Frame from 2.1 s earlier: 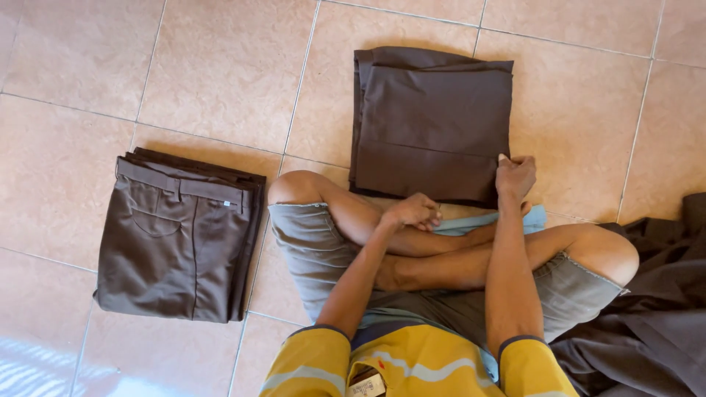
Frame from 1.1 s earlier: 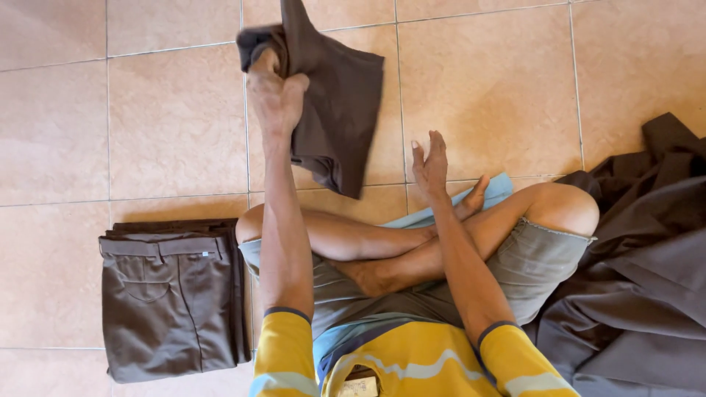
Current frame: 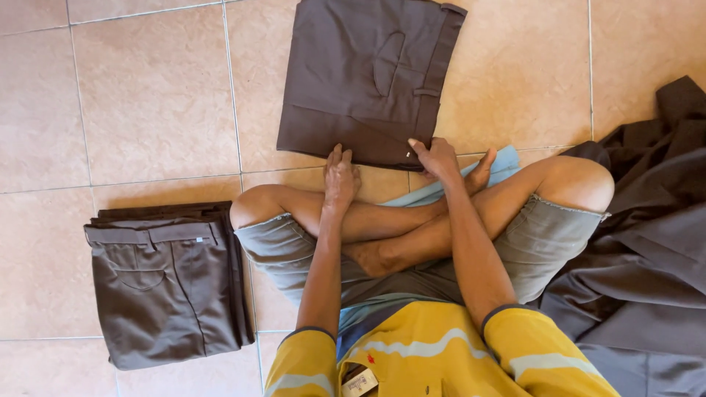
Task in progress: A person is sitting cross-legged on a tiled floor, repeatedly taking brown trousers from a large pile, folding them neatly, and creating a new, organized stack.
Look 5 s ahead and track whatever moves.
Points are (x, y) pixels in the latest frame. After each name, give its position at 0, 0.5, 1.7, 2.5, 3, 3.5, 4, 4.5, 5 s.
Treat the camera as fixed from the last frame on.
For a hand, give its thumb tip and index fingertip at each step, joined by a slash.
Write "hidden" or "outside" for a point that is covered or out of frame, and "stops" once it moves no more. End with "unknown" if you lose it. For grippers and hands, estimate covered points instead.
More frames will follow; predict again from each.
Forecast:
brown trousers: (370, 83) (368, 71) (399, 77) (410, 63) (410, 64) (408, 68) (402, 74) (395, 80) (378, 87)
left hand: (356, 168)/(352, 151) (357, 168)/(357, 154) (386, 173)/(385, 175) (347, 136)/(340, 130) (346, 131)/(336, 130) (334, 134)/(327, 137) (308, 131)/(304, 133) (358, 146)/(335, 140) (338, 136)/(317, 121)
right hand: (416, 135)/(428, 144) (431, 122)/(452, 130) (449, 125)/(460, 122) (469, 135)/(481, 122) (471, 135)/(485, 119) (473, 133)/(486, 119) (464, 136)/(479, 133) (437, 148)/(443, 150) (449, 100)/(459, 101)

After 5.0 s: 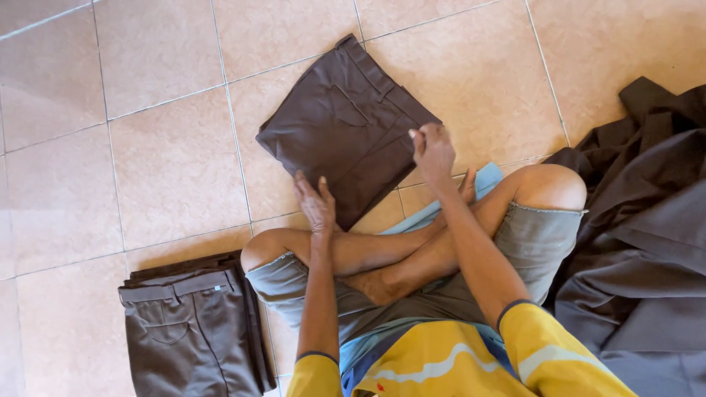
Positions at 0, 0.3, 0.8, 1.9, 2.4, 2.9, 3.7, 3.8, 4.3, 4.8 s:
brown trousers: (345, 132) (345, 130) (345, 144) (342, 144) (341, 142) (354, 144) stops
left hand: (318, 178)/(297, 168) (331, 190)/(323, 169) (362, 194)/(331, 165) (323, 158)/(292, 144) (312, 159)/(280, 146) (308, 179)/(293, 186) (325, 178)/(301, 163) (320, 177)/(295, 164) (308, 182)/(293, 184) (306, 172)/(281, 179)
right hand: (409, 134)/(419, 133) (416, 150)/(430, 136) (408, 172)/(425, 157) (375, 162)/(391, 133) (387, 153)/(402, 129) (422, 141)/(433, 143) (392, 152)/(407, 130) (400, 148)/(416, 129) (409, 142)/(427, 140) (408, 137)/(426, 136)

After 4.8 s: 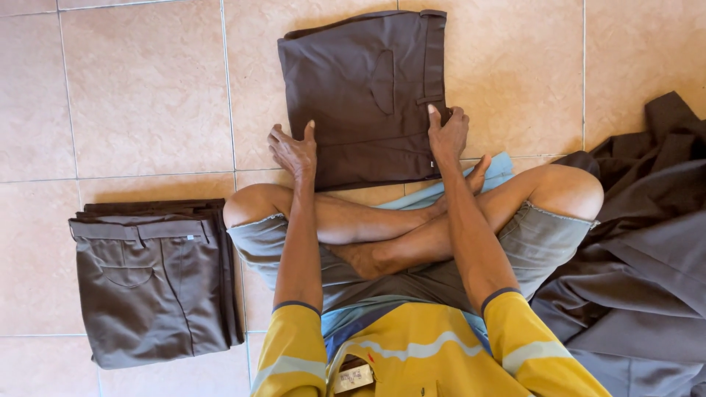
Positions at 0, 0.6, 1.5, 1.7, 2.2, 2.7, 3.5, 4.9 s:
brown trousers: (366, 100) (369, 99) (369, 101) (371, 101) (368, 102) (278, 112) (49, 335) (100, 315)
left hand: (311, 126)/(282, 128) (320, 133)/(299, 129) (318, 129)/(297, 133) (320, 131)/(299, 133) (310, 125)/(301, 122) (206, 156)/(202, 153) outside (162, 237)/(121, 250)
right hand: (432, 108)/(451, 111) (427, 111)/(448, 112) (430, 105)/(451, 112) (429, 110)/(452, 111) (430, 96)/(438, 90) (344, 66)/(350, 56) (44, 254)/(40, 234) (242, 139)/(247, 97)

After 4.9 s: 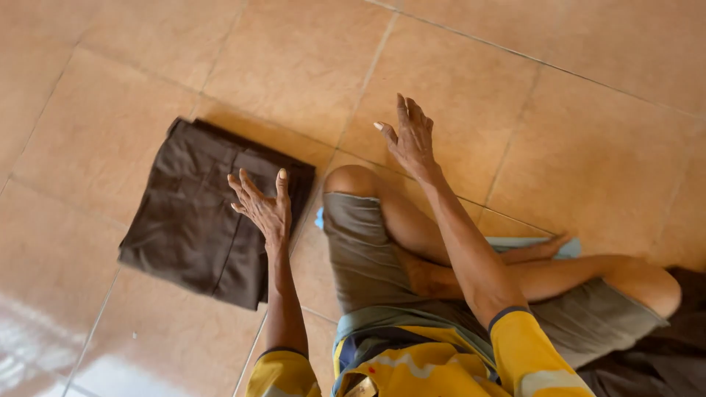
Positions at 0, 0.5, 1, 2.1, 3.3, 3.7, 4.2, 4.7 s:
brown trousers: hidden outside outside outside outside outside (485, 160) (480, 135)
left hand: (288, 173)/(246, 171) (588, 155)/(564, 107) outside outside outside (660, 177)/(671, 155) (426, 157)/(410, 154) (438, 152)/(427, 139)
right hand: (382, 126)/(402, 96) (676, 208)/outside outside outside outside/(703, 322) outside (506, 207)/(539, 170) (497, 183)/(513, 152)

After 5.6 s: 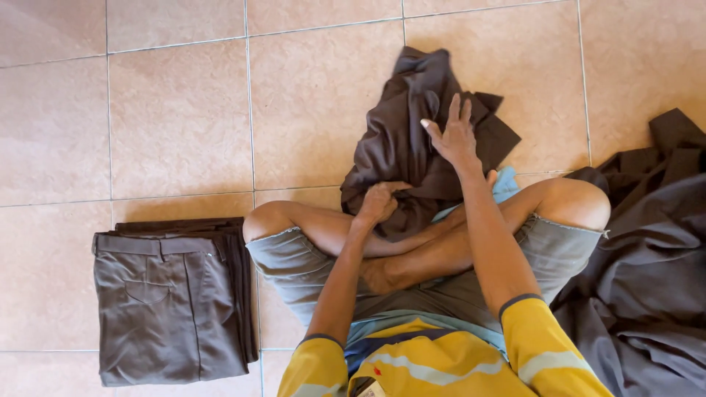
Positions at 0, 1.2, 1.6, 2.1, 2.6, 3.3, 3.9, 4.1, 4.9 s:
brown trousers: (419, 143) (349, 149) (338, 153) (364, 140) (368, 132) (375, 148) (372, 150) (369, 147) (364, 155)
left hand: (392, 196)/(407, 183) (344, 199)/(346, 187) (266, 168)/(269, 163) (356, 112)/(351, 86) (355, 165)/(343, 158) (374, 190)/(362, 160) (406, 162)/(390, 118) (412, 165)/(409, 133) (355, 146)/(355, 148)
right hand: (424, 123)/(453, 102) (427, 167)/(438, 121) (403, 153)/(396, 143) (453, 143)/(480, 141) (381, 215)/(392, 205) (426, 140)/(445, 124) (413, 155)/(406, 142) (416, 158)/(407, 145) (410, 146)/(417, 128)

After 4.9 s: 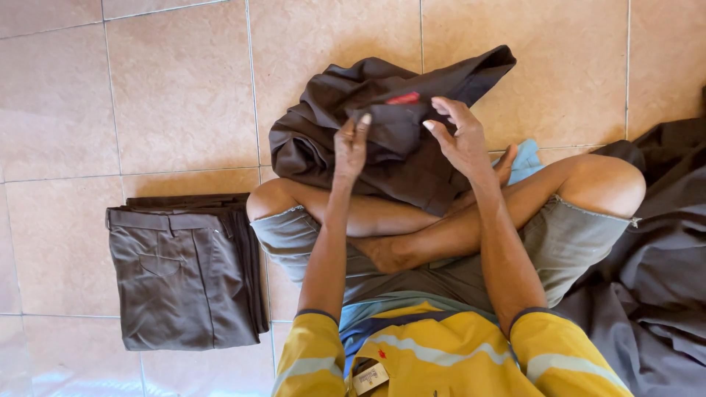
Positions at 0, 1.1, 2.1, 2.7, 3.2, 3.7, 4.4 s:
brown trousers: (375, 132) (385, 114) (393, 113) (389, 118) (387, 113) (359, 117) (362, 95)
left hand: (365, 121)/(365, 123) (425, 129)/(427, 120) (429, 134)/(433, 129) (390, 101)/(393, 94) (438, 143)/(443, 126) (332, 92)/(317, 81) (242, 139)/(229, 144)
right hand: (425, 123)/(433, 102) (424, 169)/(430, 144) (449, 137)/(458, 126) (436, 151)/(438, 141) (440, 148)/(445, 140) (365, 186)/(367, 153) (426, 136)/(437, 101)

